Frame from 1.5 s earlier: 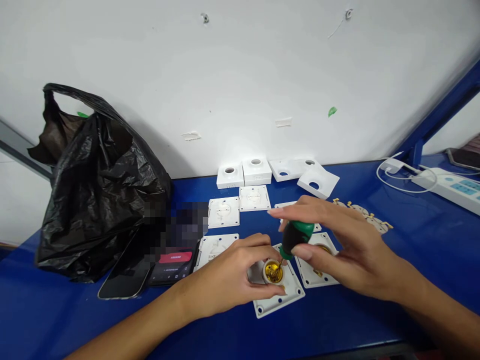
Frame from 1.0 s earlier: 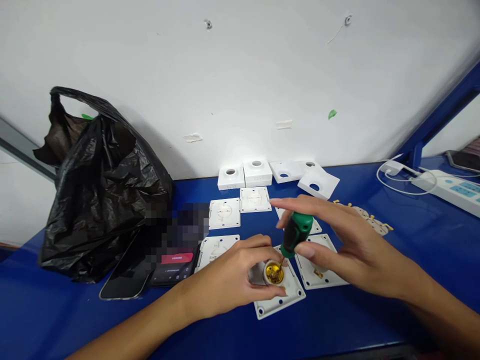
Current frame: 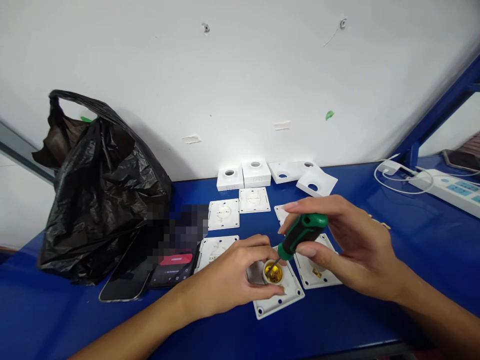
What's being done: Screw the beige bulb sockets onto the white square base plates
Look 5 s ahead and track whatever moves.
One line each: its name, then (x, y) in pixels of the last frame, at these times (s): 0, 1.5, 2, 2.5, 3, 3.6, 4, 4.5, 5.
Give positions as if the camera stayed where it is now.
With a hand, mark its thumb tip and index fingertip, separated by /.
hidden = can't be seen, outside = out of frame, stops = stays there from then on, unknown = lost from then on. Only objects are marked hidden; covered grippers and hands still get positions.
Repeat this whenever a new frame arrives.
green and black screwdriver: (298, 235) (279, 254) (289, 256) (288, 260) (278, 254) (284, 259) (286, 262) stops
left hand: (286, 297)/(287, 271) (285, 294)/(284, 277) (285, 293)/(281, 278) (287, 293)/(285, 275) (286, 292)/(286, 272) (286, 291)/(289, 269) (285, 290)/(283, 277) (284, 290)/(282, 274) (279, 289)/(278, 280)
right hand: (294, 251)/(286, 211) (287, 281)/(263, 239) (280, 279)/(275, 235) (282, 294)/(266, 247) (281, 284)/(258, 238) (282, 292)/(261, 239) (280, 291)/(260, 251) (280, 294)/(266, 253) (280, 292)/(265, 252)

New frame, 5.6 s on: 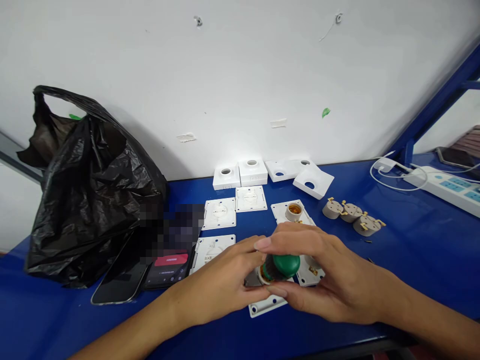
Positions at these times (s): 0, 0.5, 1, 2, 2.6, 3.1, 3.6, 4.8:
green and black screwdriver: (281, 267) (282, 268) (283, 271) (284, 278) (284, 285) (284, 289) stops
left hand: (277, 285)/(280, 276) (280, 287)/(278, 280) (280, 288)/(277, 287) (280, 284)/(287, 275) unknown
right hand: (274, 292)/(257, 257) (273, 294)/(256, 260) (274, 293)/(256, 265) (274, 297)/(257, 270) (276, 295)/(252, 278) (275, 297)/(249, 277) (275, 293)/(254, 283) (277, 298)/(256, 283)

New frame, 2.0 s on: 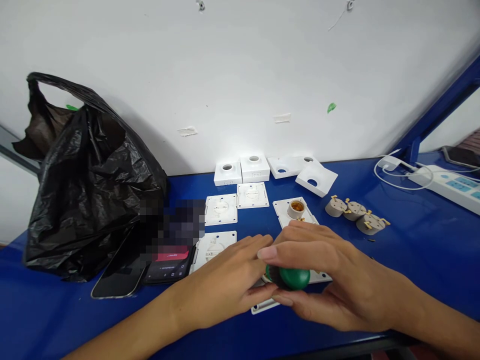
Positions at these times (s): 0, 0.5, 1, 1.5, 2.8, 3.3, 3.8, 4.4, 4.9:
green and black screwdriver: (289, 277) (289, 284) (290, 289) (291, 290) (292, 291) (292, 292) (293, 295) (296, 302) (297, 312)
right hand: (279, 296)/(262, 268) (280, 294)/(256, 277) (280, 296)/(253, 275) (279, 292)/(258, 282) (282, 297)/(261, 282) (282, 293)/(261, 278) (281, 292)/(259, 281) (279, 299)/(255, 289) (280, 307)/(259, 298)

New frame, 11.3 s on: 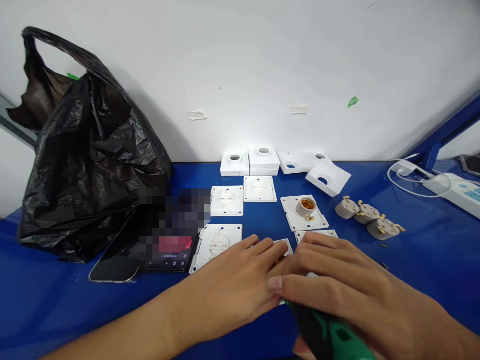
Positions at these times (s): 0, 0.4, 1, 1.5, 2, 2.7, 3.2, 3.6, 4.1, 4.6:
green and black screwdriver: (324, 332) (325, 332) (326, 333) (326, 332) (327, 335) (327, 261) (321, 286) (323, 273) (329, 279) (317, 275)
left hand: (292, 288)/(300, 269) (292, 290)/(296, 271) (291, 292)/(296, 272) (291, 290)/(296, 273) (289, 291)/(294, 274) (291, 283)/(288, 272) (288, 287)/(286, 275) (292, 287)/(287, 274) (288, 287)/(289, 269) (283, 285)/(290, 264)
right hand: (302, 340)/(270, 293) (301, 344)/(273, 291) (298, 350)/(274, 294) (298, 354)/(275, 292) (300, 357)/(274, 293) (306, 278)/(314, 241) (315, 303)/(289, 289) (316, 292)/(303, 267) (312, 290)/(313, 254) (307, 287)/(295, 267)

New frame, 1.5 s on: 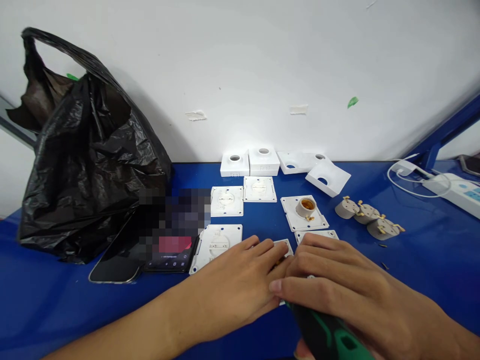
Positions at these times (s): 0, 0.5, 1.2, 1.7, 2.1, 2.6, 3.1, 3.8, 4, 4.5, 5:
green and black screwdriver: (325, 333) (327, 336) (327, 262) (321, 286) (322, 273) (329, 280) (317, 276) (328, 280) (329, 280) (325, 286) (317, 285)
left hand: (291, 290)/(296, 273) (289, 291)/(294, 275) (291, 284)/(288, 272) (288, 287)/(286, 275) (292, 287)/(287, 274) (288, 287)/(289, 269) (283, 285)/(290, 265) (286, 287)/(289, 269) (287, 288)/(289, 268) (289, 293)/(291, 265) (290, 288)/(286, 273)
right hand: (298, 355)/(275, 293) (300, 358)/(274, 294) (306, 279)/(314, 242) (315, 303)/(289, 290) (316, 293)/(303, 268) (312, 291)/(313, 255) (307, 287)/(295, 268) (314, 289)/(318, 258) (315, 294)/(321, 256) (313, 294)/(308, 270) (311, 291)/(292, 288)

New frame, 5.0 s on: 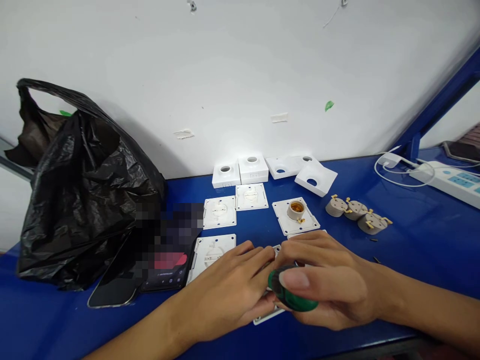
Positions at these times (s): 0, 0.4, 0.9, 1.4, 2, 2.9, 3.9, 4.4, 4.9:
green and black screwdriver: (291, 289) (286, 287) (288, 283) (292, 284) (300, 283) (309, 281) (294, 265) (286, 256) (296, 272)
left hand: (283, 294)/(280, 278) (284, 297)/(283, 276) (285, 298)/(282, 273) (284, 289)/(280, 273) (284, 289)/(279, 271) (281, 290)/(275, 279) (277, 291)/(273, 271) stops
right hand: (288, 295)/(266, 294) (286, 288)/(257, 288) (283, 285)/(261, 285) (281, 296)/(273, 294) (289, 280)/(279, 285) (281, 298)/(271, 275) unknown

